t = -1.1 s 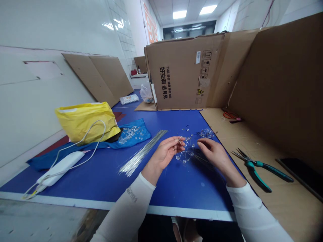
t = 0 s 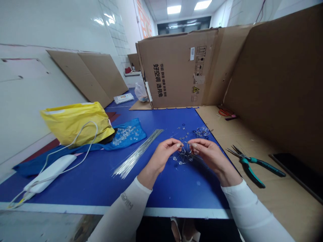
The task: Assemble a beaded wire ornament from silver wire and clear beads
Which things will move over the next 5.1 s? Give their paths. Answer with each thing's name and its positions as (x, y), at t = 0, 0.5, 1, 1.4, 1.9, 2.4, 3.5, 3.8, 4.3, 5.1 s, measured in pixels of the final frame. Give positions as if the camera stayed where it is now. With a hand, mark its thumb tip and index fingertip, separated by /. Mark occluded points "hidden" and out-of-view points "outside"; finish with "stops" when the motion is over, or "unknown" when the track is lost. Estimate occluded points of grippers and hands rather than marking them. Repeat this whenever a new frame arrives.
beaded silver wire ornament: (184, 153) (178, 147) (178, 147) (178, 147) (180, 148) (174, 132) (177, 133) (176, 134) (178, 134) (176, 113)
left hand: (181, 144)/(182, 145) (173, 137)/(174, 139) (173, 138)/(174, 140) (174, 138)/(175, 141) (175, 139)/(175, 142) (168, 116)/(168, 121) (177, 118)/(178, 121) (178, 118)/(179, 124) (178, 117)/(181, 122) (175, 112)/(173, 115)
right hand: (192, 144)/(189, 142) (208, 157)/(207, 160) (208, 155)/(205, 159) (207, 149)/(203, 149) (200, 139)/(200, 140) (196, 112)/(196, 112) (197, 107)/(198, 106) (191, 114)/(189, 116) (186, 123)/(187, 127) (177, 121)/(174, 122)

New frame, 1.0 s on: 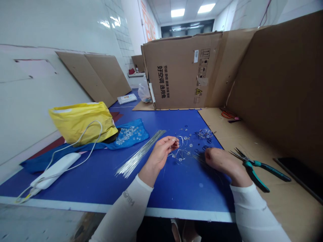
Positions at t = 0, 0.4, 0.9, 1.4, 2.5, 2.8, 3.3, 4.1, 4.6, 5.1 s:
beaded silver wire ornament: (181, 149) (181, 149) (183, 149) (179, 134) (181, 134) (180, 135) (182, 136) (180, 115) (181, 119) (184, 125)
left hand: (176, 139)/(177, 141) (177, 140)/(178, 142) (178, 140)/(178, 143) (173, 117)/(173, 122) (182, 119)/(182, 123) (183, 120)/(184, 125) (182, 119)/(186, 123) (179, 114)/(178, 116) (178, 115)/(178, 117) (178, 117)/(178, 120)
right hand: (210, 157)/(208, 161) (210, 151)/(205, 151) (203, 141)/(203, 142) (200, 114)/(200, 114) (202, 109)/(202, 108) (196, 116)/(193, 117) (190, 125)/(191, 128) (182, 122)/(178, 123) (196, 112)/(195, 115) (196, 111)/(193, 111)

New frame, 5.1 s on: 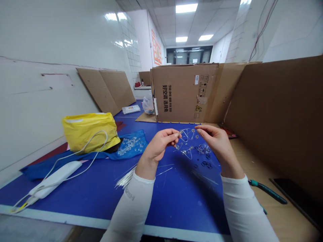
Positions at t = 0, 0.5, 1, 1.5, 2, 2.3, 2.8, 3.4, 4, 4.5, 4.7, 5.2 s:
left hand: (181, 135)/(181, 137) (182, 139)/(182, 140) (183, 140)/(184, 140) (181, 134)/(185, 136) (180, 134)/(183, 134) (179, 133)/(181, 132) (183, 135)/(181, 133) (180, 132)/(180, 130) stops
right hand: (197, 130)/(194, 129) (194, 132)/(194, 133) (194, 133)/(193, 133) (196, 132)/(196, 134) (198, 129)/(199, 132) (200, 128)/(200, 130) (200, 128)/(201, 130) (199, 128)/(200, 131) (196, 129)/(196, 132) stops

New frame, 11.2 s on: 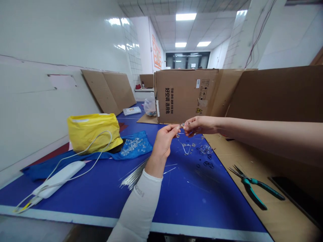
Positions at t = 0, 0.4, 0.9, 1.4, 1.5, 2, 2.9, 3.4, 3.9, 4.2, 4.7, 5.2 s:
beaded silver wire ornament: (188, 138) (196, 139) (204, 137) stops
left hand: (182, 127)/(180, 127) (187, 130)/(185, 128) (187, 129)/(187, 127) (186, 129)/(186, 128) (187, 129)/(187, 128) (188, 130)/(188, 129) (188, 130)/(189, 129) (190, 130)/(190, 129) (191, 130)/(192, 131) stops
right hand: (183, 130)/(185, 129) (187, 128)/(190, 128) (199, 122)/(197, 123) (200, 124)/(195, 123) (201, 125)/(194, 124) (199, 125)/(194, 124) (200, 127)/(196, 125) (198, 128)/(194, 126) (199, 128)/(198, 128) (202, 129)/(198, 130) (204, 129)/(199, 128) (204, 129)/(202, 127)

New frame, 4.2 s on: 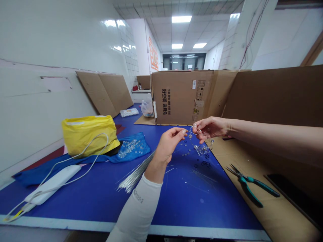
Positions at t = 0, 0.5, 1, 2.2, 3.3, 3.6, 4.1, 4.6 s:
right hand: (197, 130)/(194, 131) (200, 129)/(194, 129) (200, 130)/(197, 127) (200, 129)/(198, 127) (202, 130)/(200, 127) (202, 131)/(199, 128) (201, 126)/(198, 129) (201, 125)/(195, 128)

